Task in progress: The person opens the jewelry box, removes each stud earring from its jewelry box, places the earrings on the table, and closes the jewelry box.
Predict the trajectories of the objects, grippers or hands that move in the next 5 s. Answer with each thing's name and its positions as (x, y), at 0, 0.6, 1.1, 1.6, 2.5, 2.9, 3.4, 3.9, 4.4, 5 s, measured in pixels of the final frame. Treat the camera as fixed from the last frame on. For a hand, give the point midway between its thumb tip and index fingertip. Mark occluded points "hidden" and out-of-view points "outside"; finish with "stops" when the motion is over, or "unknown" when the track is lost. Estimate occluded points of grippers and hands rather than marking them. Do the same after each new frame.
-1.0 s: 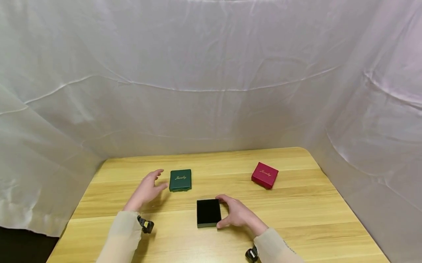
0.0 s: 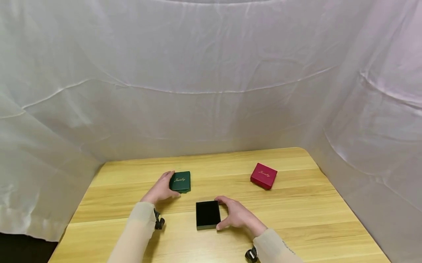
green jewelry box lid: (180, 182) (180, 182) (181, 183) (184, 185) (196, 191) (201, 197) (204, 202) (206, 204) (208, 209) (209, 211)
left hand: (179, 182) (177, 182) (178, 183) (181, 184) (192, 192) (197, 197) (200, 202) (200, 206) (202, 211) (203, 214)
right hand: (216, 213) (216, 214) (216, 214) (216, 213) (217, 200) (213, 197) (212, 200) (214, 203) (216, 208) (216, 210)

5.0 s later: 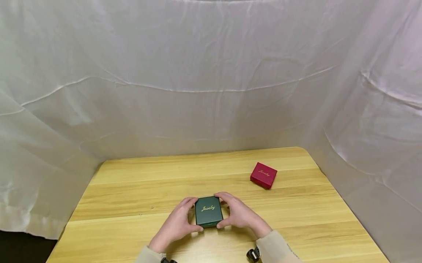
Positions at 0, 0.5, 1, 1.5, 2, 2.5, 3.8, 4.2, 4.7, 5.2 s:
green jewelry box lid: (208, 210) (208, 212) (208, 212) (208, 212) (208, 213) (208, 213) (208, 213) (208, 213) (206, 214) (193, 211)
left hand: (203, 213) (203, 213) (202, 214) (202, 214) (202, 214) (202, 213) (203, 211) (202, 211) (200, 211) (188, 206)
right hand: (216, 209) (215, 210) (215, 211) (216, 211) (216, 213) (216, 213) (215, 213) (215, 210) (213, 210) (200, 207)

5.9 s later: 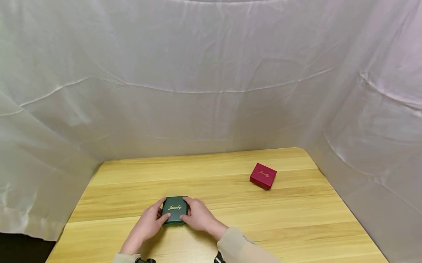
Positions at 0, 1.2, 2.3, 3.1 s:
green jewelry box lid: (175, 210) (167, 209) stops
left hand: (170, 206) (160, 205) (163, 199) (190, 198)
right hand: (183, 206) (175, 206) (187, 201) (228, 186)

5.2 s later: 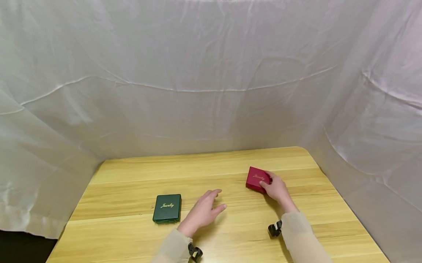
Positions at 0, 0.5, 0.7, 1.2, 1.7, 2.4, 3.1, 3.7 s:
red jewelry box lid: (258, 180) (254, 184) (252, 185) (250, 188) (249, 191) (237, 195) (224, 200) (213, 205)
left hand: (225, 196) (237, 192) (238, 192) (243, 192) (241, 193) (229, 193) (216, 198) (206, 204)
right hand: (264, 176) (260, 180) (258, 181) (256, 184) (255, 187) (242, 191) (229, 195) (219, 199)

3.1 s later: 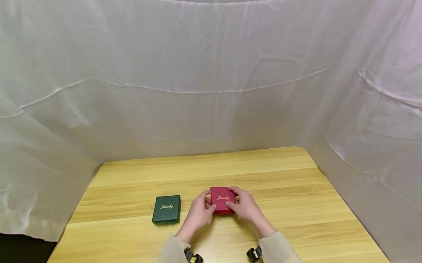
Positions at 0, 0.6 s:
red jewelry box lid: (223, 200) (212, 205)
left hand: (216, 198) (205, 204)
right hand: (228, 196) (218, 200)

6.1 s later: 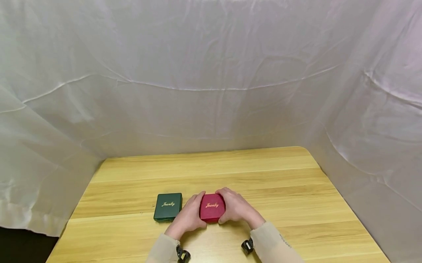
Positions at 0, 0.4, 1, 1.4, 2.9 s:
red jewelry box lid: (212, 207) (212, 206) (213, 205) (213, 205) (231, 178)
red jewelry box base with black insert: hidden hidden (212, 219) (213, 219) (214, 209)
right hand: (218, 208) (218, 209) (218, 207) (219, 205) (238, 178)

